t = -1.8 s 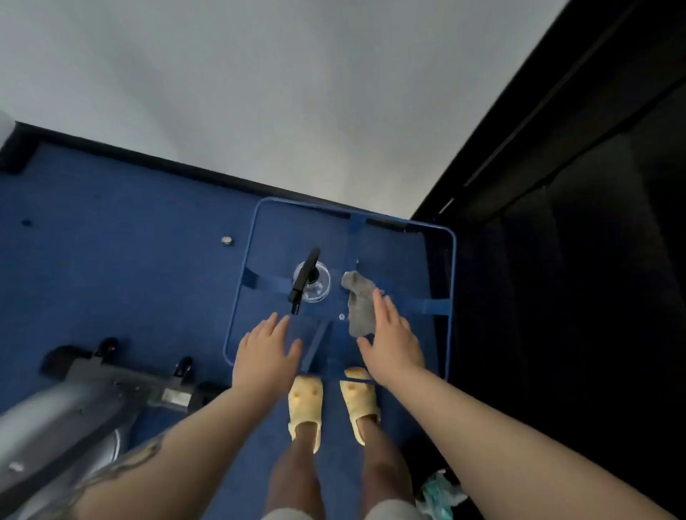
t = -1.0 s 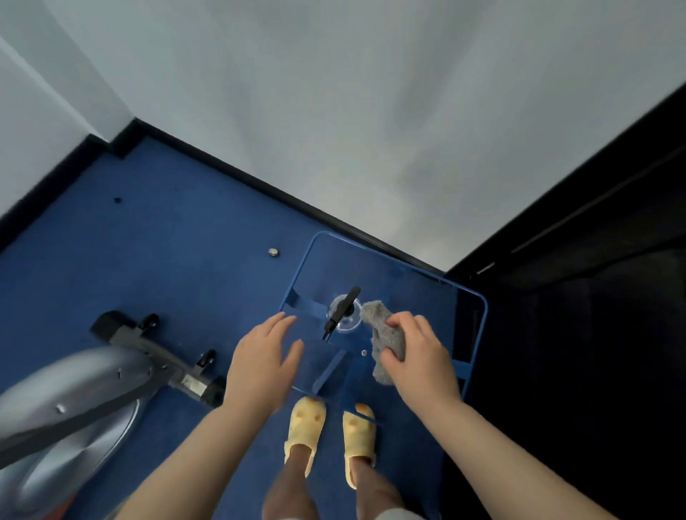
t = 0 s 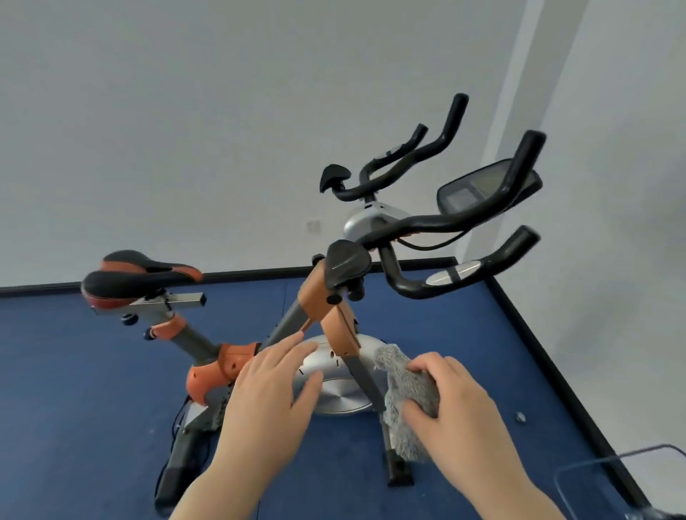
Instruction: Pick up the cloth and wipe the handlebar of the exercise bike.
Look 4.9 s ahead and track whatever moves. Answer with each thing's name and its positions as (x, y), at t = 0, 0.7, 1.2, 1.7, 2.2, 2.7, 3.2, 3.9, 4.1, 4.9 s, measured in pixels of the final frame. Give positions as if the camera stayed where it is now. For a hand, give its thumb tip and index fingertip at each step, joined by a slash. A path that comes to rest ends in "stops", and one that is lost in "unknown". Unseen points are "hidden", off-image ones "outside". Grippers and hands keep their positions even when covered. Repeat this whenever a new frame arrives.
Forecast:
gray cloth: (408, 398) (363, 296) (349, 248) (351, 258) (337, 246) (332, 243) (320, 258) (331, 256) (337, 257) (327, 258)
left hand: (316, 374)/(320, 342) (285, 286)/(297, 268) (316, 246)/(330, 236) (325, 243)/(343, 236) (318, 248)/(334, 234) (321, 246)/(334, 240) (314, 245)/(329, 241) (318, 244)/(329, 238) (320, 244)/(332, 238) (322, 249)/(330, 240)
right hand: (398, 400)/(402, 374) (361, 291)/(370, 269) (342, 238)/(349, 229) (352, 249)/(356, 248) (340, 241)/(347, 234) (326, 248)/(333, 241) (324, 256)/(330, 255) (326, 258)/(345, 241) (328, 273)/(336, 259) (323, 271)/(330, 258)

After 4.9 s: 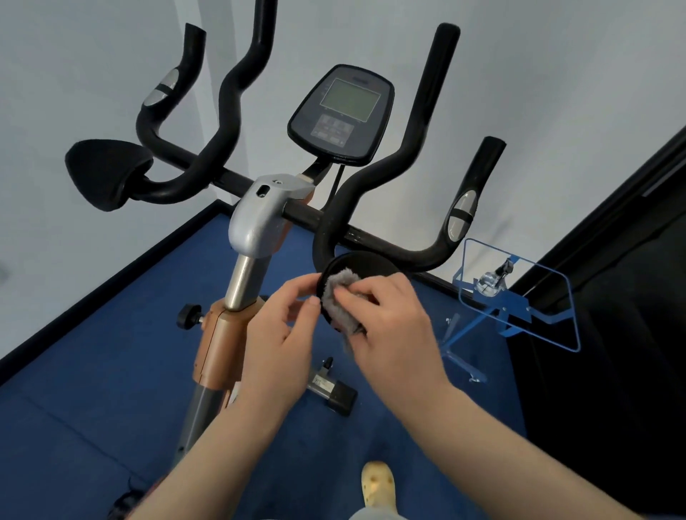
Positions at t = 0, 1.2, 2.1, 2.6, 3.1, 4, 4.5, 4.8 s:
gray cloth: (342, 301) (409, 245) (365, 237) (437, 244) (447, 214) (483, 142) (460, 219) (457, 217)
left hand: (313, 297)/(330, 274) (369, 264)/(367, 242) (365, 268)/(368, 245) (400, 238)/(408, 224) (421, 224)/(425, 222) (420, 224)/(427, 224) (416, 220)/(426, 220) (398, 210)/(417, 196)
right hand: (344, 322)/(338, 298) (405, 251)/(400, 215) (349, 228)/(367, 242) (476, 251)/(434, 242) (463, 209)/(445, 201) (501, 123)/(478, 132) (480, 203)/(473, 189) (465, 230)/(454, 200)

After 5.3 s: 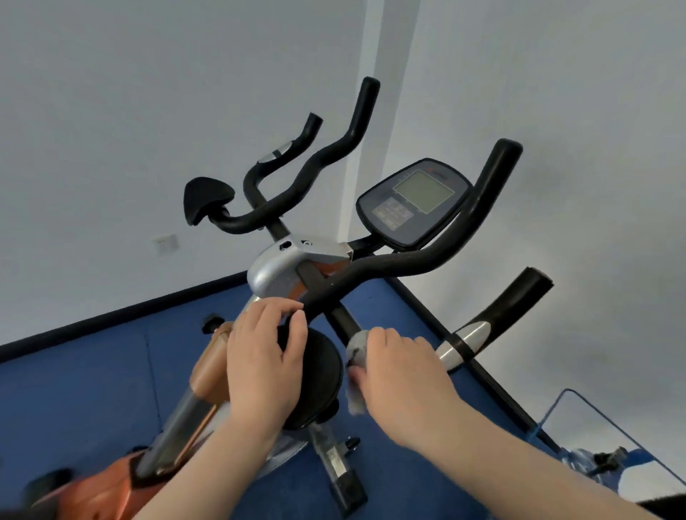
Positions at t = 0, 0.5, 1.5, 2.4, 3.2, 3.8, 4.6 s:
gray cloth: (357, 366) (343, 343) (352, 362) (344, 287) (340, 272) (404, 270) (502, 145)
left hand: (295, 312)/(304, 310) (285, 310)/(297, 312) (280, 312)/(291, 317) (277, 315)/(289, 313) (319, 294)/(318, 284) (368, 262)/(376, 250) (409, 246)/(420, 247)
right hand: (347, 358)/(368, 343) (330, 331)/(356, 322) (341, 346)/(370, 342) (350, 286)/(330, 280) (358, 280)/(338, 271) (418, 264)/(397, 253) (511, 140)/(513, 109)

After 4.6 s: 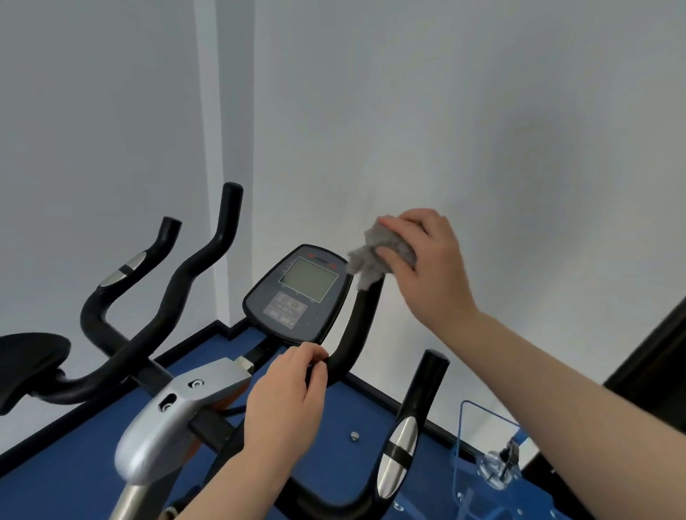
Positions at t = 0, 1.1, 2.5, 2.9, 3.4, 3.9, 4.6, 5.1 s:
gray cloth: (378, 253) (377, 288) (310, 360) (251, 403) (206, 485) (199, 430) (222, 402) (177, 437)
left hand: (320, 360)/(331, 358) (318, 366)/(327, 355) (217, 464)/(233, 437) (189, 481)/(204, 459) (158, 512)/(169, 502) outside/(203, 487) outside/(205, 493) outside/(205, 485)
right hand: (384, 248)/(379, 223) (388, 273)/(389, 287) (310, 366)/(318, 360) (245, 404)/(246, 387) (184, 499)/(181, 479) (192, 429)/(197, 414) (199, 422)/(235, 407) (161, 453)/(161, 416)

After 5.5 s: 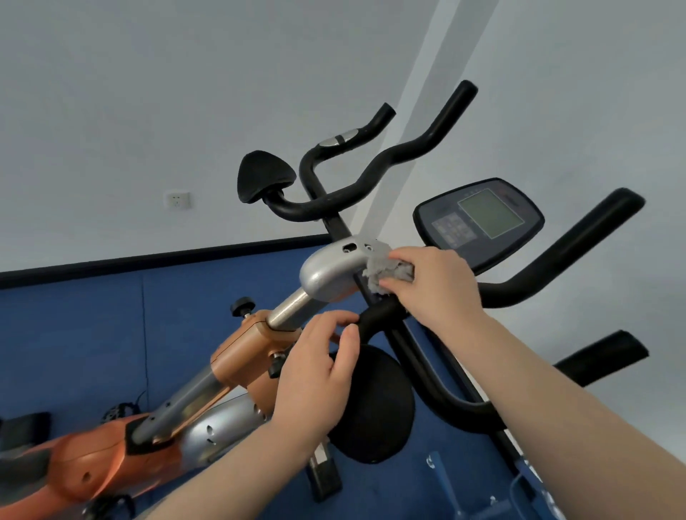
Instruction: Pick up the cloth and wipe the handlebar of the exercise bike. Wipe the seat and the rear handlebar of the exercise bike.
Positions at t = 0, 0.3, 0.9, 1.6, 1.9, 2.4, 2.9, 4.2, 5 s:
gray cloth: (387, 269) (395, 294) (305, 373) outside hidden hidden hidden outside (41, 142)
left hand: (350, 327)/(363, 321) (325, 325)/(357, 323) (173, 412)/(192, 393) unknown
right hand: (377, 277)/(382, 254) (384, 307)/(392, 273) (281, 396)/(292, 347) outside unknown

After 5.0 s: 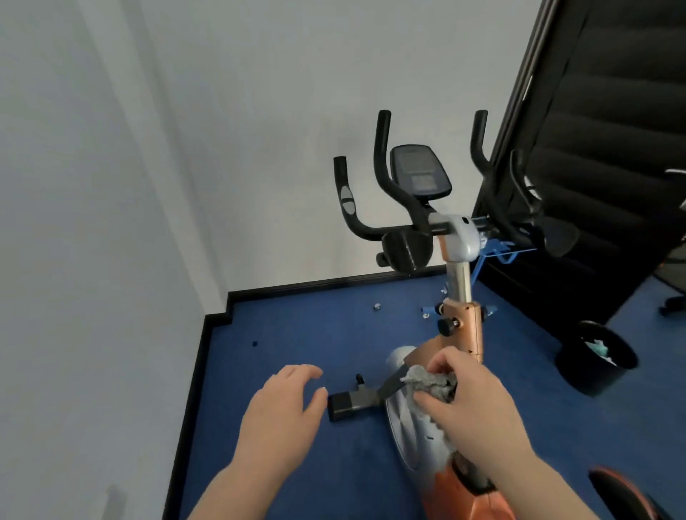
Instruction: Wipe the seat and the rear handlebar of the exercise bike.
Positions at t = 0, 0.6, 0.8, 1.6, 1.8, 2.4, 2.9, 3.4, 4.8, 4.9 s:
gray cloth: (429, 385) (417, 250) (409, 218) (406, 247) (398, 246) (419, 238) (414, 255) (461, 216) (420, 210) (415, 196)
left hand: (323, 382)/(325, 366) (364, 254)/(368, 241) (375, 235)/(379, 224) (379, 234)/(395, 226) (379, 236)/(395, 227) (385, 232)/(397, 233) (385, 230)/(398, 232) (395, 221)/(398, 210) (403, 190)/(400, 182) (392, 191)/(391, 180)
right hand: (416, 396)/(431, 384) (407, 254)/(420, 244) (403, 224)/(408, 208) (400, 247)/(397, 234) (391, 250)/(389, 235) (430, 250)/(414, 239) (418, 269)/(415, 247) (453, 212)/(458, 205) (417, 212)/(419, 196) (413, 199)/(413, 186)

